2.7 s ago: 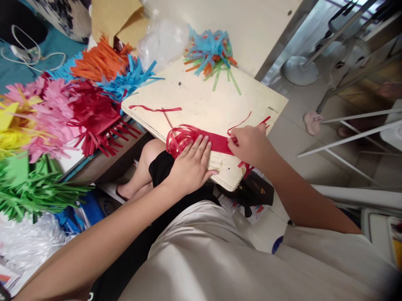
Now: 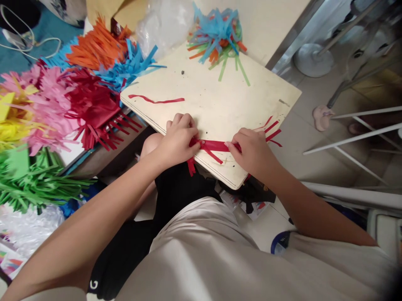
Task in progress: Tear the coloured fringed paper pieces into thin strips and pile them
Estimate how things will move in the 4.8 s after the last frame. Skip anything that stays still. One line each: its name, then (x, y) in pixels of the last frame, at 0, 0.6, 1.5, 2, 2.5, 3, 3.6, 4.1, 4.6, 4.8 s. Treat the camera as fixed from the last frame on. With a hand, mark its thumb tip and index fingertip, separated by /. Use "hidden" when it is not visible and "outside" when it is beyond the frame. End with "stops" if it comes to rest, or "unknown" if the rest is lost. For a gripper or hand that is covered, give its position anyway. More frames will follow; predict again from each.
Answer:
red fringed paper piece: (214, 145) (215, 145) (223, 145) (212, 148) (211, 147) stops
left hand: (197, 142)/(194, 145) (197, 140)/(192, 147) (220, 169)/(223, 147) (194, 157)/(207, 151) (193, 147)/(194, 152) (194, 145)/(194, 149) (196, 141)/(191, 147) (196, 140)/(191, 145) (193, 144)/(198, 147) (195, 142)/(199, 146)
right hand: (229, 142)/(235, 151) (229, 139)/(232, 147) (230, 141)/(230, 143) (221, 158)/(220, 157) (223, 153)/(221, 152) (229, 148)/(229, 154) (229, 143)/(235, 151) (230, 142)/(233, 148) (229, 151)/(221, 154) (226, 147)/(223, 152)

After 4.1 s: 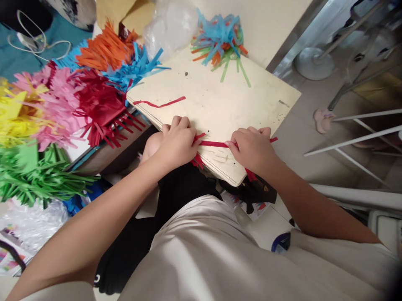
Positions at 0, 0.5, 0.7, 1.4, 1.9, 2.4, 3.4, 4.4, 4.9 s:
red fringed paper piece: (214, 144) (212, 144) (212, 143) (213, 142) (213, 141) (215, 142) (209, 157) (111, 184) (122, 178)
left hand: (198, 138)/(193, 143) (195, 142)/(200, 145) (197, 140)/(200, 144) (194, 137)/(194, 138) (195, 137)/(198, 136) (203, 141)/(205, 146) (199, 156)/(199, 161) (74, 168)/(93, 162) (110, 169)/(115, 166)
right hand: (231, 140)/(233, 147) (230, 149)/(222, 152) (227, 146)/(224, 151) (230, 144)/(232, 148) (230, 143)/(230, 145) (229, 150)/(219, 148) (212, 158)/(213, 162) (78, 169)/(94, 152) (96, 170)/(104, 160)

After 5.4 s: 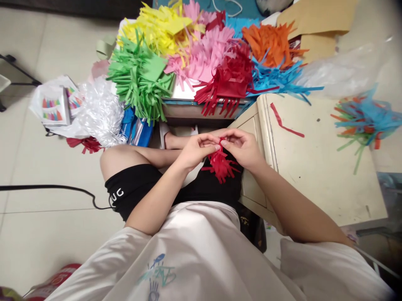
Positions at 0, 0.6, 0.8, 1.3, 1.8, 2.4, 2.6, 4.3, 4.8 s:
red fringed paper piece: (220, 160) (216, 167) (217, 170) (214, 166) (216, 161) (218, 169) (218, 167) (218, 170) (216, 165)
left hand: (227, 149)/(219, 143) (224, 150)/(221, 150) (225, 151)/(224, 150) (223, 144)/(219, 147) (226, 154)/(226, 150) (226, 154)/(228, 157) (227, 156)/(226, 159) (227, 154)/(220, 161) (225, 146)/(218, 155)
right hand: (216, 143)/(220, 139) (222, 148)/(220, 143) (223, 148)/(221, 146) (221, 144)/(222, 146) (224, 141)/(225, 145) (225, 140)/(226, 149) (223, 140)/(227, 148) (321, 84)/(331, 78) unknown

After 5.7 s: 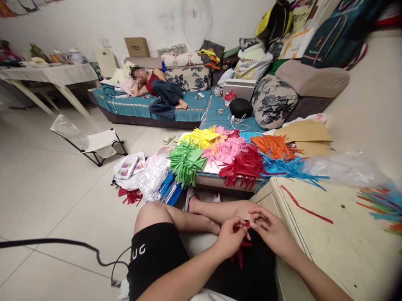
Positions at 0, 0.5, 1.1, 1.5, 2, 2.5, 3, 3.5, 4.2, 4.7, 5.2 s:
red fringed paper piece: (242, 238) (243, 241) (241, 241) (241, 245) (241, 242) (240, 242) (240, 240) (238, 238) (237, 233) (238, 242) (245, 247)
left hand: (253, 225)/(248, 230) (248, 225)/(247, 238) (251, 232)/(246, 232) (252, 233)/(243, 231) (247, 230)/(243, 231) (247, 232)/(245, 235) (245, 230)/(246, 235) (244, 230)/(245, 234) (244, 231)/(242, 237) (244, 234)/(236, 243) (240, 228)/(239, 234)
right hand: (247, 222)/(248, 214) (245, 225)/(248, 220) (246, 232)/(250, 228) (245, 231)/(248, 227) (245, 226)/(248, 229) (243, 228)/(245, 231) (243, 227)/(245, 232) (243, 224)/(246, 231) (248, 223)/(253, 229) (246, 227)/(251, 232) (248, 229)/(251, 231)

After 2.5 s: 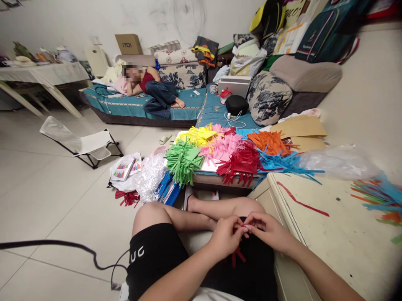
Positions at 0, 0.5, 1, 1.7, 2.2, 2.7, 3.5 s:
red fringed paper piece: (240, 239) (239, 238) (238, 236) (237, 231) (233, 239) (234, 241) outside
left hand: (246, 229)/(245, 232) (244, 228)/(246, 232) (244, 227)/(245, 231) (244, 228)/(242, 234) (243, 231)/(236, 240) (239, 225)/(238, 231) (230, 220)/(228, 227)
right hand: (243, 226)/(244, 229) (242, 224)/(245, 229) (242, 221)/(246, 228) (247, 220)/(253, 226) (245, 225)/(250, 229) (247, 226)/(250, 228) (271, 208)/(279, 216)

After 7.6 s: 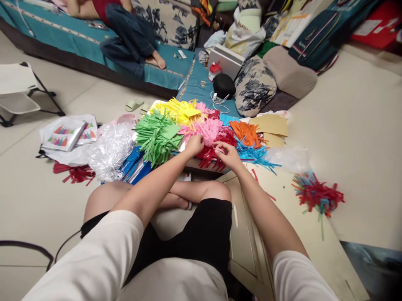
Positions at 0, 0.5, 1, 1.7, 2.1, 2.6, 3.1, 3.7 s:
pink fringed paper piece: (209, 130) (199, 79) (234, 182) (267, 230) (286, 244) (277, 244) (272, 234) (273, 245)
left hand: (203, 143)/(204, 141) (188, 57)/(190, 57) (233, 181)/(223, 172) (259, 224)/(267, 216) (238, 188)/(236, 188) (257, 258)/(274, 244) (252, 223)/(253, 213) (257, 244)/(257, 244)
right hand: (214, 152)/(217, 152) (240, 142)/(236, 143) (272, 149)/(255, 155) (274, 254)/(266, 235) (321, 274)/(309, 275) (289, 258)/(297, 267) (266, 257)/(266, 238) (270, 267)/(266, 257)

